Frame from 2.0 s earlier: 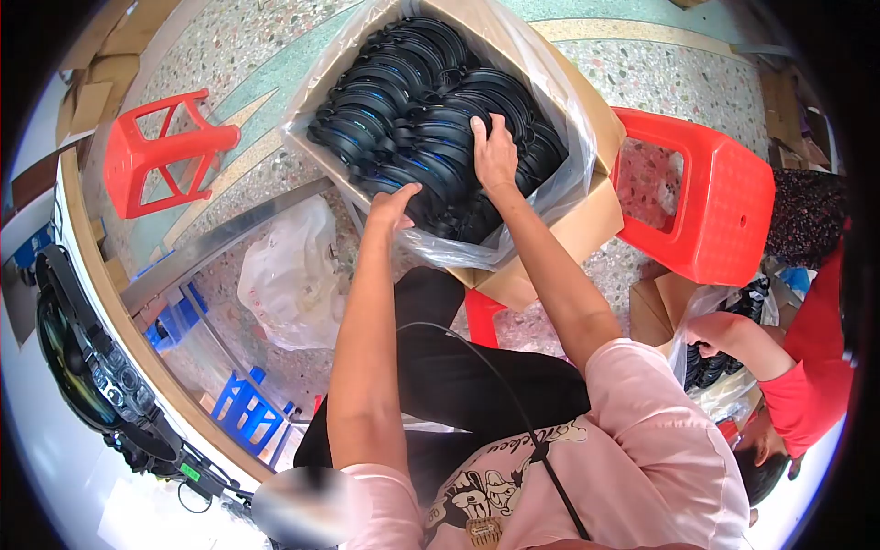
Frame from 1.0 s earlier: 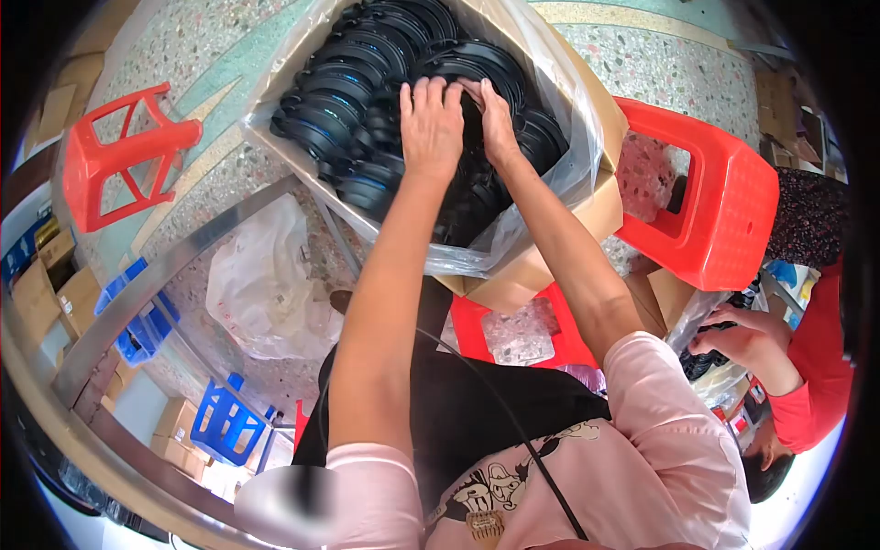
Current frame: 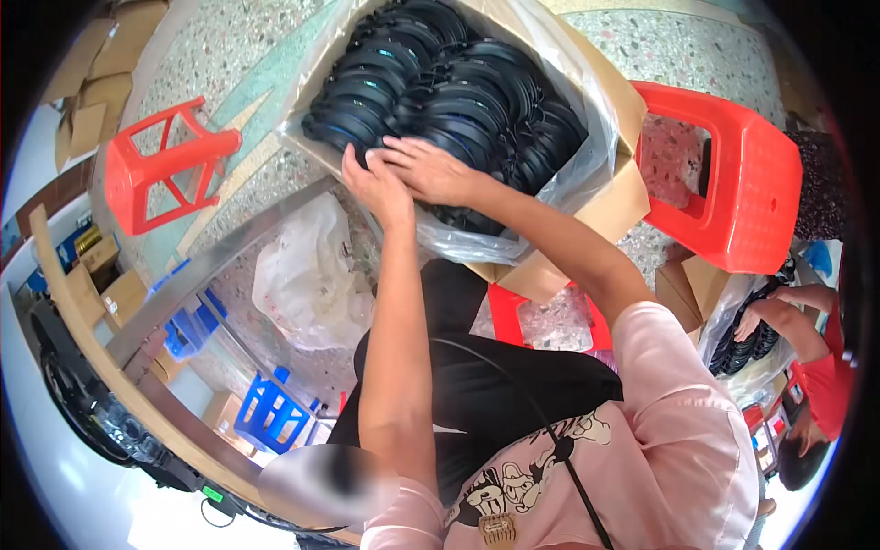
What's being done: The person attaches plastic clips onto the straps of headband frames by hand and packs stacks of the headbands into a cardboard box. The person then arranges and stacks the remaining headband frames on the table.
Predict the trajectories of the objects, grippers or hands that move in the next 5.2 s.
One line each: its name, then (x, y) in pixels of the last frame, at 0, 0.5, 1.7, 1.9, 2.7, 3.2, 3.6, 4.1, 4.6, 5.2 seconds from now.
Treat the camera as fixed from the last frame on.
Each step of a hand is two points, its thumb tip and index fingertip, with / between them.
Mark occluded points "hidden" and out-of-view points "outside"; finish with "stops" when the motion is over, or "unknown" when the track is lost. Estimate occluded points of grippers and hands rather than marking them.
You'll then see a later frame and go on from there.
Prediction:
stack of black headband frames: (451, 133) (430, 156) (425, 144) (435, 143) (435, 143) (435, 143) (435, 143) (435, 143) hidden hidden
left hand: (370, 151)/(350, 145) (404, 155)/(373, 142) (459, 160)/(471, 169) (452, 159)/(462, 172) (570, 231)/(560, 207) outside outside outside outside (125, 525)/(117, 510)
right hand: (405, 186)/(380, 164) (419, 125)/(405, 99) (482, 114)/(531, 86) (482, 104)/(511, 66) (430, 105)/(422, 70) (445, 161)/(401, 137) (243, 482)/(216, 442) outside/(100, 545) (56, 442)/(55, 432) (55, 448)/(50, 425)

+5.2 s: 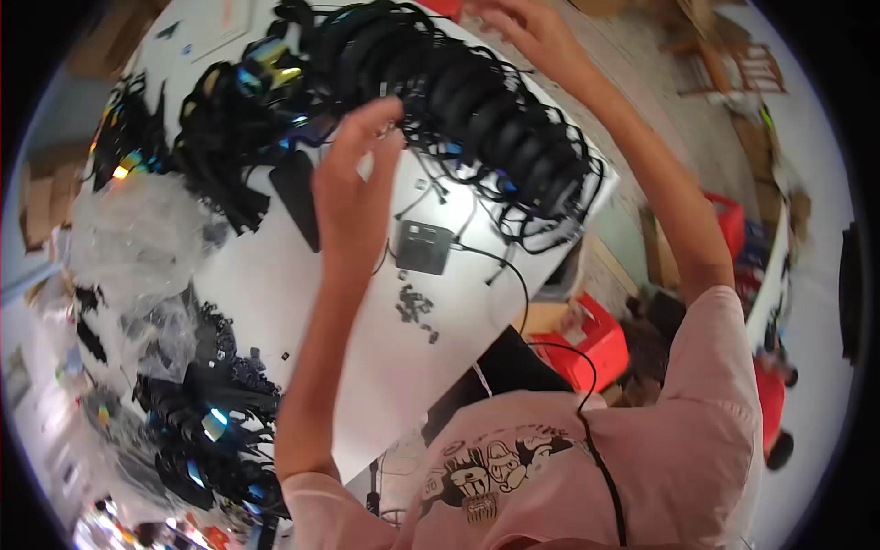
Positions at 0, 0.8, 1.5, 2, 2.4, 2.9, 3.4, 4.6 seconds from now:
stack of black headband frames: (516, 137) (513, 148) (503, 147) (501, 135) (495, 131) (500, 151) (524, 178) (578, 285)
left hand: (403, 134)/(400, 111) (571, 184)/(579, 184) (546, 166)/(560, 168) (541, 160)/(558, 162) (535, 161)/(551, 160) (525, 174)/(542, 170) (547, 207)/(556, 195) (580, 298)/(572, 297)
right hand: (491, 22)/(478, 4) (549, 127)/(537, 101) (497, 98)/(476, 81) (462, 71)/(457, 62) (446, 91)/(437, 54) (454, 110)/(448, 83) (505, 128)/(504, 97) (604, 274)/(607, 273)

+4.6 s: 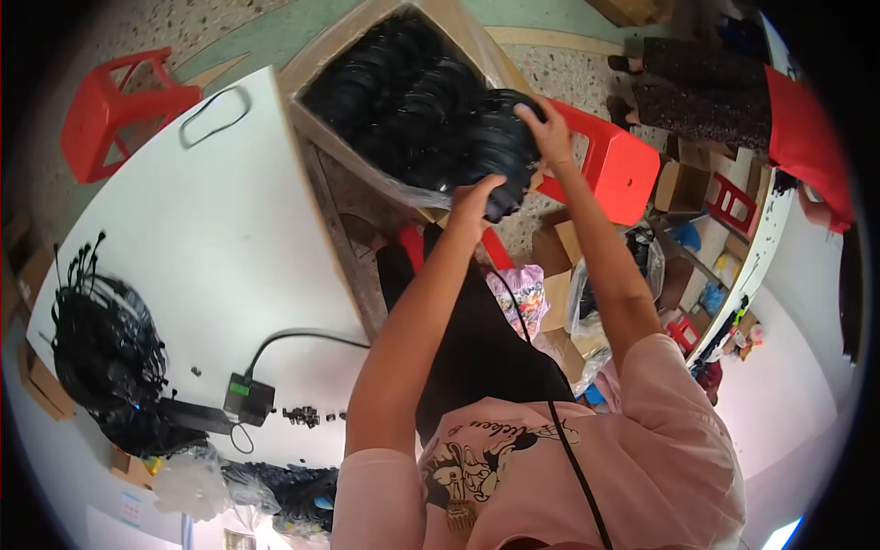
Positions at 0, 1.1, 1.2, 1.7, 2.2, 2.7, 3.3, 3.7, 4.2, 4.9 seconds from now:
stack of black headband frames: (498, 148) (469, 136) (473, 134) (474, 124) stops
stack of black headband frames: (107, 344) (107, 344) (107, 344) (107, 344) (107, 344) (96, 349) (96, 349) (108, 316) (108, 308) (110, 309)
left hand: (504, 178)/(499, 177) (465, 147)/(458, 145) (467, 145)/(460, 144) (471, 145)/(458, 144) (457, 204)/(463, 163) (166, 439)/(156, 416) (126, 467)/(120, 473) (147, 412)/(133, 406) (124, 399)/(121, 336) (127, 392)/(116, 338)
right hand: (517, 108)/(525, 96) (494, 117)/(509, 111) (498, 121)/(512, 112) (504, 155)/(512, 140) (547, 111)/(536, 97) (73, 380)/(54, 409) (72, 419)/(61, 407) (98, 365)/(82, 354) (95, 358)/(71, 364) (73, 372)/(62, 368)

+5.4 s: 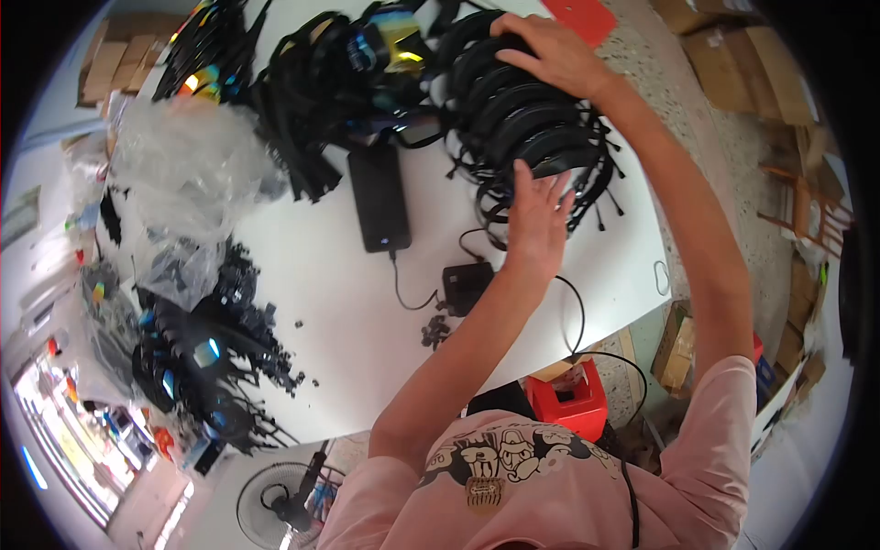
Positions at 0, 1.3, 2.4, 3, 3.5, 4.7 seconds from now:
stack of black headband frames: (520, 103) (650, 306) (551, 327) (533, 320) (529, 311) (538, 315)
left hand: (516, 160)/(556, 161) (643, 359)/(642, 321) (574, 341)/(556, 339) (556, 321)/(538, 309) (558, 311)/(543, 303) (567, 305)/(554, 301)
right hand: (504, 53)/(498, 32) (725, 319)/(769, 275) (574, 339)/(575, 338) (560, 333)/(555, 324) (534, 336)/(539, 330) (517, 339)/(519, 334)

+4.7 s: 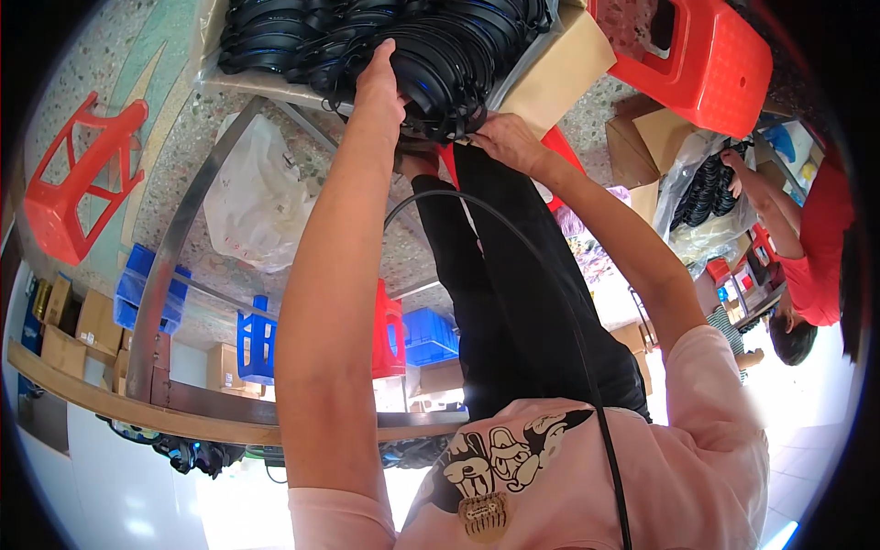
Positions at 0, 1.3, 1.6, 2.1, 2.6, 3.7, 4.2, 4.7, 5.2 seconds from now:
stack of black headband frames: (435, 77) (452, 77) (442, 79) (442, 80) (428, 85) (455, 75) (443, 80) stops
left hand: (391, 37)/(395, 52) (418, 79)/(429, 101) (426, 90)/(430, 107) (407, 116)/(397, 119) (415, 99)/(378, 90) (447, 70)/(437, 41) (454, 66)/(455, 44) (463, 76)/(455, 47) (460, 65)/(456, 41)
right hand: (470, 138)/(463, 129) (490, 147)/(477, 139) (476, 121)/(473, 109) (466, 112)/(485, 74) (439, 73)/(442, 56) (492, 64)/(503, 54) (487, 69)/(476, 52) (497, 58)/(467, 48) (527, 46)/(506, 35)

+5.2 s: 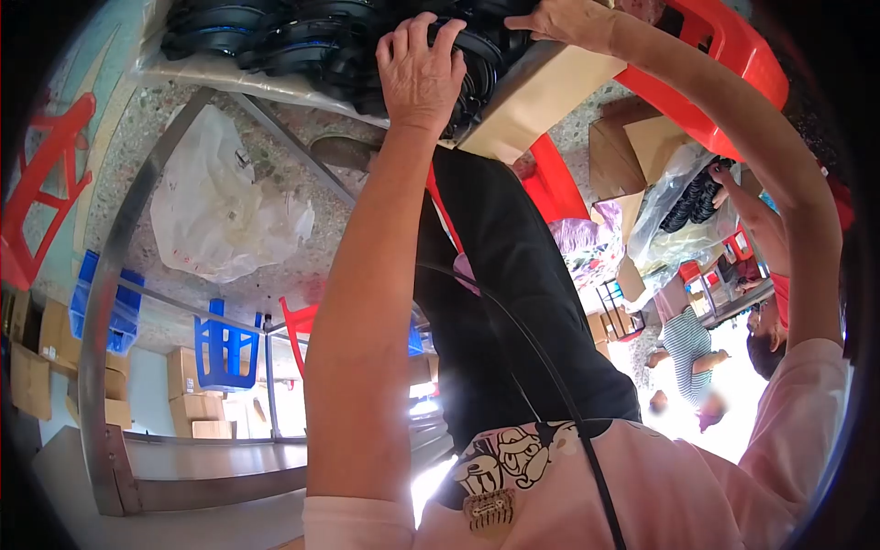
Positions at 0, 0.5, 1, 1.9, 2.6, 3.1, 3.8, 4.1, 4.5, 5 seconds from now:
stack of black headband frames: (433, 69) (420, 69) (438, 58) (415, 54) (405, 58) (408, 63) (406, 62) (408, 44) (429, 51) (428, 41)
clear plastic box liner: (316, 99) (316, 99) (316, 99) (316, 99) (316, 99) (375, 119) (497, 158) (479, 163) (416, 147) (449, 141)
left hand: (459, 55)/(460, 25) (483, 45)/(483, 10) (416, 41)/(420, 8) (487, 71)/(503, 30) (492, 81)/(510, 36) (480, 93)/(510, 67) (477, 81)/(504, 59) (487, 106)/(486, 79) (462, 153)/(457, 147) (468, 144)/(465, 134)
right hand: (538, 41)/(513, 25) (522, 45)/(514, 33) (464, 103)/(467, 89) (522, 50)/(519, 44) (561, 107)/(567, 91) (508, 114)/(507, 103) (552, 186)/(559, 172) (472, 121)/(471, 106) (377, 99)/(357, 96) (405, 75)/(366, 68)

